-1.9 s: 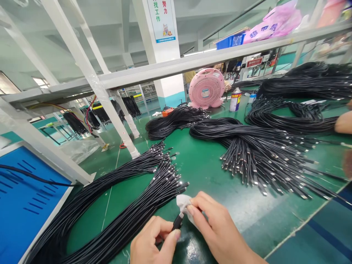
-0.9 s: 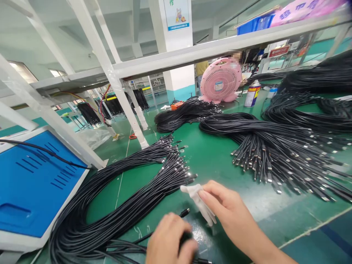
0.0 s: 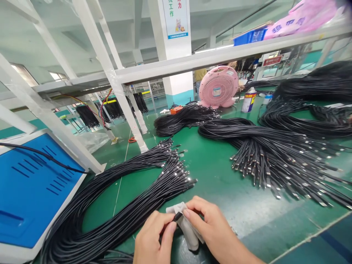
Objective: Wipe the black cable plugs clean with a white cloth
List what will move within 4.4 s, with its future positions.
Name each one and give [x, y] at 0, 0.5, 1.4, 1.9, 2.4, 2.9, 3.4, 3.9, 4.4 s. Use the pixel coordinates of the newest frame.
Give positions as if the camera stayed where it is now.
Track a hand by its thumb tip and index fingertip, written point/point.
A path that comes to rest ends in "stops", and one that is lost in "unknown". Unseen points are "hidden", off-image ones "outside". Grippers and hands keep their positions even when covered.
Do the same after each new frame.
white cloth: [186, 226] [188, 225] [187, 230] [183, 223] [180, 221] [182, 225] [183, 225] [186, 225] [184, 227]
black cable with plug: [176, 218] [171, 213] [172, 215] [175, 219] [173, 217] [171, 216] [170, 214] [175, 216] [174, 219]
left hand: [173, 223]/[178, 222] [170, 218]/[172, 221] [169, 222]/[172, 215] [173, 224]/[175, 217] [170, 223]/[174, 217] [170, 218]/[174, 224] [171, 217]/[170, 229] [172, 220]/[176, 220] [174, 223]/[177, 223]
right hand: [183, 208]/[182, 223] [186, 204]/[188, 217] [180, 206]/[181, 221] [179, 208]/[177, 222] [178, 206]/[175, 218] [177, 205]/[176, 221] [178, 205]/[177, 221] [182, 202]/[181, 216] [180, 209]/[177, 222]

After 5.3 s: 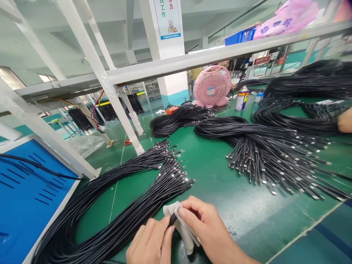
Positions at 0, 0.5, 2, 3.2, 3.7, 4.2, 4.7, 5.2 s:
white cloth: [184, 228] [183, 226] [187, 223] [193, 226] [194, 222] [198, 218] [174, 253] [174, 254]
black cable with plug: [172, 220] [168, 221] [168, 225] hidden [181, 233] hidden hidden hidden
bundle of black cables: [111, 233] [111, 233] [111, 233] [111, 233] [111, 233] [111, 233] [104, 243] [107, 241]
left hand: [168, 226]/[171, 220] [170, 228]/[173, 238] [169, 230]/[169, 233] unknown
right hand: [178, 207]/[177, 221] [179, 204]/[176, 218] [182, 205]/[181, 218] [188, 208]/[185, 220] [189, 206]/[188, 220] [193, 203]/[194, 217] [181, 257]/outside outside

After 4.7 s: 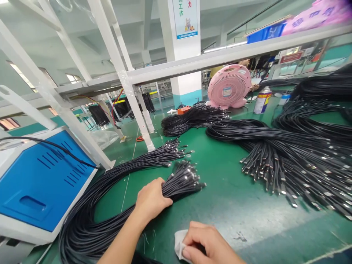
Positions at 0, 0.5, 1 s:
white cloth: [181, 244] [180, 245] [189, 244]
left hand: [169, 200]/[166, 185] [175, 183]/[165, 179] [169, 210]/[174, 207]
right hand: [188, 249]/[184, 258] [187, 257]/outside [188, 240]/[190, 255]

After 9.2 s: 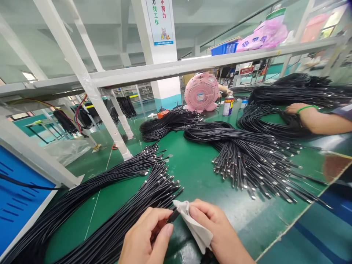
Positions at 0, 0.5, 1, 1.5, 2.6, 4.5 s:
white cloth: [195, 226] [198, 228] [230, 251] outside outside [196, 252]
black cable with plug: [173, 217] [177, 220] [181, 222] [181, 222] [181, 222] hidden
right hand: [187, 206]/[185, 223] [192, 207]/[193, 225] [215, 223]/[218, 243] [266, 245]/outside outside [197, 236]/[195, 231]

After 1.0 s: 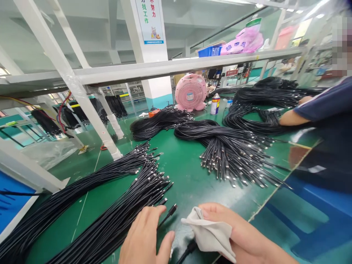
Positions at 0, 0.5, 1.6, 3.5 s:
white cloth: [210, 233] [255, 259] outside [180, 238]
left hand: [165, 230]/[167, 213] [226, 228]/[233, 233] [236, 235]/[239, 237] [171, 216]/[170, 215]
right hand: [198, 210]/[201, 228] [239, 223]/[245, 243] [270, 244]/[285, 262] [181, 222]/[181, 219]

